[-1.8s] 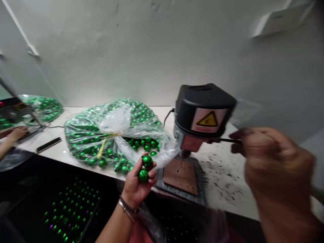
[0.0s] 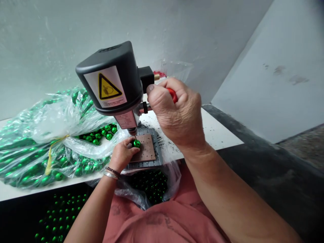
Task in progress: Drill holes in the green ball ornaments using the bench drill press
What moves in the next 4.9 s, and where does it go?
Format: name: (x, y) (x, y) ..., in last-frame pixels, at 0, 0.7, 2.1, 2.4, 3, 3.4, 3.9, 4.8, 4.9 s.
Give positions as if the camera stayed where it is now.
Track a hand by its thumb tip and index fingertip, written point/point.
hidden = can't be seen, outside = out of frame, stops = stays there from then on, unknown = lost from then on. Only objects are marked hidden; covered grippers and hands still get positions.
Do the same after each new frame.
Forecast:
drill press lever with red knob: (158, 103) (158, 107) (151, 101) (152, 103) (155, 104) (157, 103) stops
green ball ornament: (137, 144) (139, 144) (137, 148) (142, 170) hidden hidden hidden hidden hidden
green ball ornament: hidden hidden hidden hidden (117, 162) (131, 149) (134, 147) (138, 144) (139, 145)
left hand: (138, 148)/(136, 139) (141, 147)/(137, 138) (140, 151)/(137, 142) (142, 170)/(140, 158) (129, 157)/(128, 149) (133, 149)/(133, 142) (132, 147)/(133, 139) (139, 147)/(139, 138) (140, 147)/(140, 138)
right hand: (149, 85)/(158, 105) (151, 97)/(155, 111) (146, 75)/(151, 97) (148, 79)/(154, 101) (147, 81)/(153, 105) (150, 81)/(159, 105) (151, 83)/(162, 105) stops

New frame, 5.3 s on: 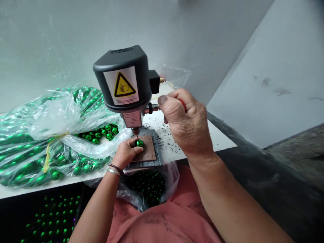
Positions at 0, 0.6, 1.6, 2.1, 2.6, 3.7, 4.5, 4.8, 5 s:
drill press lever with red knob: (166, 107) (161, 120) (159, 101) (161, 101) (162, 103) (168, 105) (166, 108) (163, 113) (162, 116)
green ball ornament: (140, 144) (134, 146) (135, 214) hidden hidden hidden hidden hidden hidden
green ball ornament: hidden hidden hidden (117, 134) (107, 138) (136, 146) (139, 144) stops
green ball ornament: hidden hidden hidden hidden (98, 134) (128, 149) hidden hidden hidden
left hand: (142, 148)/(141, 138) (141, 148)/(140, 138) (111, 136)/(113, 133) (118, 136)/(118, 131) (106, 137)/(105, 132) (138, 148)/(135, 141) (142, 148)/(141, 144) (142, 148)/(140, 145) (141, 149)/(139, 146)
right hand: (161, 97)/(165, 113) (161, 129)/(160, 135) (161, 79)/(158, 96) (160, 83)/(160, 101) (161, 85)/(161, 103) (164, 88)/(167, 106) (161, 98)/(165, 113) (159, 110)/(164, 122) (160, 116)/(163, 127)

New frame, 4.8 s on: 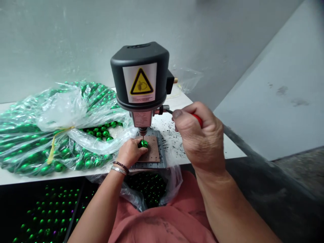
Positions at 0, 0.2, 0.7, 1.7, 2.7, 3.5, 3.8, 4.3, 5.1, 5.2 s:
drill press lever with red knob: (179, 115) (177, 118) (175, 122) (177, 105) (179, 110) (184, 109) (184, 110) (184, 109) (182, 111) (179, 115)
green ball ornament: (144, 144) (144, 144) (144, 145) (141, 153) hidden hidden hidden hidden hidden hidden
green ball ornament: hidden hidden hidden (133, 157) hidden (141, 144) (142, 145) (141, 143) (144, 144) (144, 144)
left hand: (146, 149)/(144, 145) (146, 149)/(144, 146) (146, 149)/(144, 146) (143, 159)/(142, 148) unknown
right hand: (175, 112)/(179, 125) (174, 117)/(177, 130) (175, 126)/(174, 133) (181, 83)/(177, 103) (181, 91)/(178, 108) (185, 92)/(183, 112) (185, 93)/(183, 112) (184, 94)/(184, 112) (178, 102)/(181, 116) (175, 112)/(180, 124)

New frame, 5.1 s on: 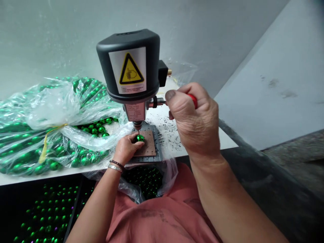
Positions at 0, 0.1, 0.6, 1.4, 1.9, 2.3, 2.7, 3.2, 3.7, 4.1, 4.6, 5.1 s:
drill press lever with red knob: (174, 102) (171, 106) (168, 115) (168, 95) (168, 95) (169, 96) (169, 98) (174, 97) (172, 82) (170, 82) (170, 81) (172, 106)
green ball ornament: (140, 139) (140, 139) (140, 139) (137, 145) hidden hidden hidden hidden hidden hidden hidden hidden
green ball ornament: hidden hidden hidden hidden hidden (108, 126) (110, 143) (135, 146) (133, 140) (137, 138) (139, 139) (140, 139)
left hand: (142, 142)/(139, 134) (142, 142)/(140, 134) (142, 142)/(140, 134) (141, 151)/(140, 143) (107, 130)/(104, 125) (109, 129)/(108, 123) (105, 142)/(111, 144) (136, 150)/(134, 139) (135, 143)/(135, 138) (138, 142)/(137, 135) (141, 143)/(139, 135) (141, 143)/(140, 135)
right hand: (169, 92)/(173, 107) (167, 103)/(173, 115) (166, 118)/(167, 123) (169, 70)/(168, 92) (169, 75)/(168, 93) (170, 79)/(168, 96) (170, 83)/(167, 97) (170, 84)/(170, 99) (172, 48)/(173, 79) (173, 36)/(172, 68) (173, 39)/(169, 68) (170, 102)/(172, 116)

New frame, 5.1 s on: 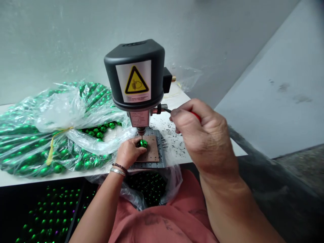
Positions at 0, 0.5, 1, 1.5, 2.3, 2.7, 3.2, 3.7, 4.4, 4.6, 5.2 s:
drill press lever with red knob: (176, 114) (171, 120) (171, 123) (172, 116) (176, 108) (178, 108) (180, 107) (178, 120) (169, 124) (175, 106) (174, 102)
green ball ornament: hidden hidden hidden hidden (128, 170) (138, 151) (147, 147) (144, 147) (139, 147) (137, 149) (129, 225)
left hand: (145, 148)/(143, 140) (145, 149)/(143, 141) (145, 149)/(143, 141) (144, 149)/(143, 141) (131, 153)/(133, 153) (139, 150)/(137, 142) (144, 147)/(142, 138) (146, 148)/(143, 138) (146, 148)/(144, 139) (144, 150)/(142, 143) (113, 151)/(108, 136)
right hand: (175, 110)/(177, 125) (175, 117)/(171, 133) (175, 125)/(165, 124) (178, 107)/(165, 114) (182, 82)/(170, 105) (182, 81)/(170, 106) (183, 81)/(173, 109) (175, 114)/(166, 120) (173, 130)/(164, 124) (178, 91)/(165, 97) (178, 77)/(165, 90)

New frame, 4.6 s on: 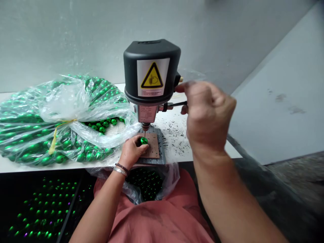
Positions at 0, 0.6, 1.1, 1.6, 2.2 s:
green ball ornament: (144, 142) (138, 206) hidden hidden hidden
clear plastic bag of green ornaments: (65, 121) (62, 120) (56, 116) (65, 120) (65, 120)
left hand: (146, 146)/(144, 139) (116, 145)/(111, 131) (88, 113)/(92, 104) (104, 126)/(105, 126) (112, 124)/(116, 123)
right hand: (190, 89)/(176, 94) (192, 75)/(176, 88) (191, 77)/(176, 91) (189, 82)/(176, 94) (188, 84)/(177, 95)

